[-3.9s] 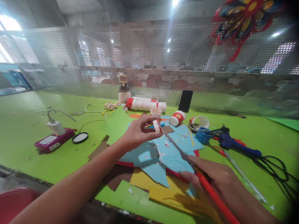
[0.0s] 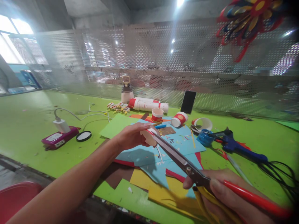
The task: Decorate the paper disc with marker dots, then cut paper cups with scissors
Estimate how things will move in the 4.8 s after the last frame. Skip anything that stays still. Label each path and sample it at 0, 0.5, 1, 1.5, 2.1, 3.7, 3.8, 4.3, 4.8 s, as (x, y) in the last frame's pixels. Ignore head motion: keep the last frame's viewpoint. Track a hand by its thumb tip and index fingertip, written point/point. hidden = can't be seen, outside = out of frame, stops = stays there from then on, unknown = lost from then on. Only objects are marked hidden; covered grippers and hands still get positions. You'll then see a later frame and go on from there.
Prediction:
white cut-off paper cup base: (150, 137) (150, 137) (150, 135) (150, 127) (154, 122) (156, 126) stops
left hand: (150, 125)/(156, 136) (150, 124)/(155, 136) (152, 124)/(158, 134) (150, 118)/(158, 127) (152, 122)/(160, 118) (154, 126)/(161, 124) stops

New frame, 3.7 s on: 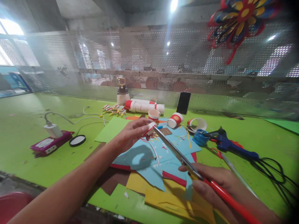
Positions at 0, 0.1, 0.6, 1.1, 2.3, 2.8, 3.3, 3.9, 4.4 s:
large red-handled scissors: (193, 172) (193, 172) (193, 172) (193, 173) (193, 174) (192, 168) (190, 170) (188, 171) (190, 162)
left hand: (149, 128)/(157, 125) (149, 128)/(156, 125) (150, 129)/(157, 126) (150, 130)/(157, 127) (151, 131)/(158, 125) (145, 126)/(153, 118) (147, 130)/(153, 116) (151, 135)/(153, 118) (156, 131)/(154, 116)
right hand: (186, 180)/(182, 184) (186, 179)/(181, 181) (189, 178)/(179, 175) (189, 180)/(178, 178) (184, 181)/(182, 188) (192, 172)/(184, 182) (189, 179)/(178, 177) (184, 180)/(177, 181) (182, 169)/(176, 161)

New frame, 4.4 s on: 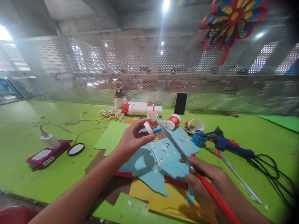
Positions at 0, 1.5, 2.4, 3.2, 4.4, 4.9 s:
white cut-off paper cup base: (149, 129) (151, 132) (152, 135) stops
right hand: (184, 174)/(177, 165) (192, 173)/(184, 160) (202, 171)/(187, 158) (201, 172)/(187, 162) (203, 171)/(188, 158) (207, 172)/(188, 159)

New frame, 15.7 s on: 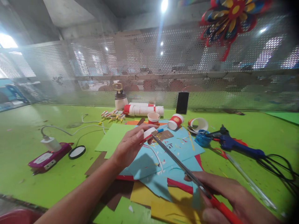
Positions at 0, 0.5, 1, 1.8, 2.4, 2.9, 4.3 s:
large red-handled scissors: hidden (202, 186) (198, 180) (192, 163) (199, 184) stops
white cut-off paper cup base: (149, 134) (151, 135) (146, 126) (158, 131) (167, 144) (171, 149) (167, 146)
left hand: (144, 131)/(156, 127) (145, 133)/(157, 129) (144, 128)/(149, 120) (161, 141)/(157, 120) (167, 153)/(169, 134) (172, 160)/(173, 142) (162, 140)/(168, 144)

